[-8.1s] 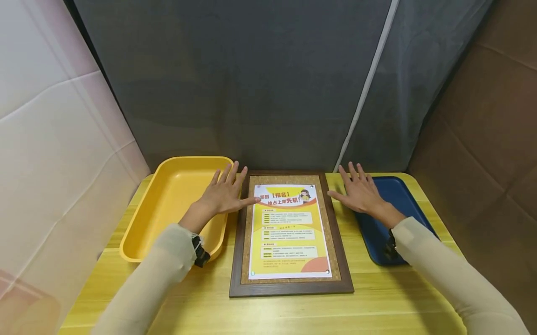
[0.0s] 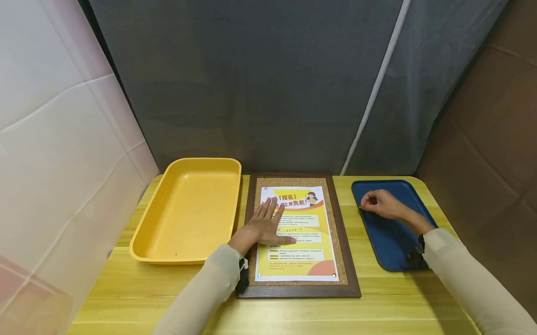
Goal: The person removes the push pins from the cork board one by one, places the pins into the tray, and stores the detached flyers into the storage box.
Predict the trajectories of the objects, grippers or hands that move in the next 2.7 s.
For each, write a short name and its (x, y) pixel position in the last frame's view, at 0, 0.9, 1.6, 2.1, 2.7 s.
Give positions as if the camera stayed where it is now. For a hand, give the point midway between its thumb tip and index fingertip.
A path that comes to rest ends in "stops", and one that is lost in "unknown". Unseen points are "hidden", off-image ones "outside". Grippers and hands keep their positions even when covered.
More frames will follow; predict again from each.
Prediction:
right hand: (349, 207) (360, 209) (360, 209) (357, 204) (338, 197)

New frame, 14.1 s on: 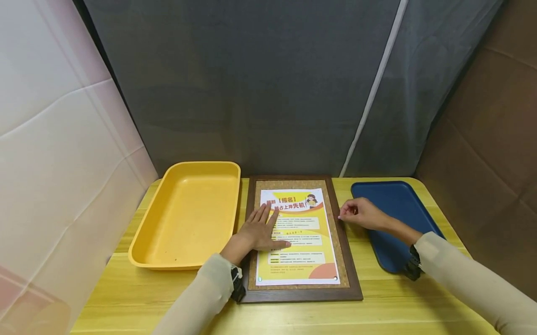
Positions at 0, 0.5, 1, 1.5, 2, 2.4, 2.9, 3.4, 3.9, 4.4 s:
pink push pin: (339, 218) (351, 219) (361, 221) (370, 220) (376, 221) stops
right hand: (328, 218) (340, 220) (350, 221) (360, 221) (365, 220) (366, 219) (365, 218) (365, 217) (358, 216) (349, 220)

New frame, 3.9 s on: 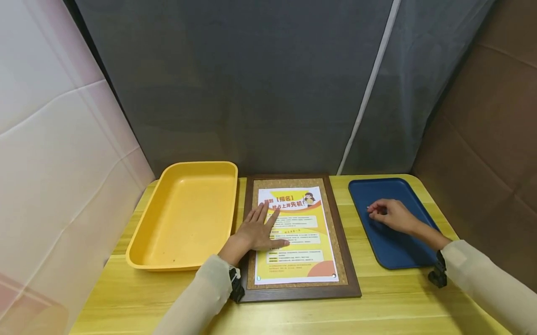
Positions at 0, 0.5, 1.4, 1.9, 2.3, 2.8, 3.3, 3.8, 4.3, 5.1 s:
right hand: (356, 214) (347, 218) (329, 238) (322, 258) (321, 267) (322, 271) stops

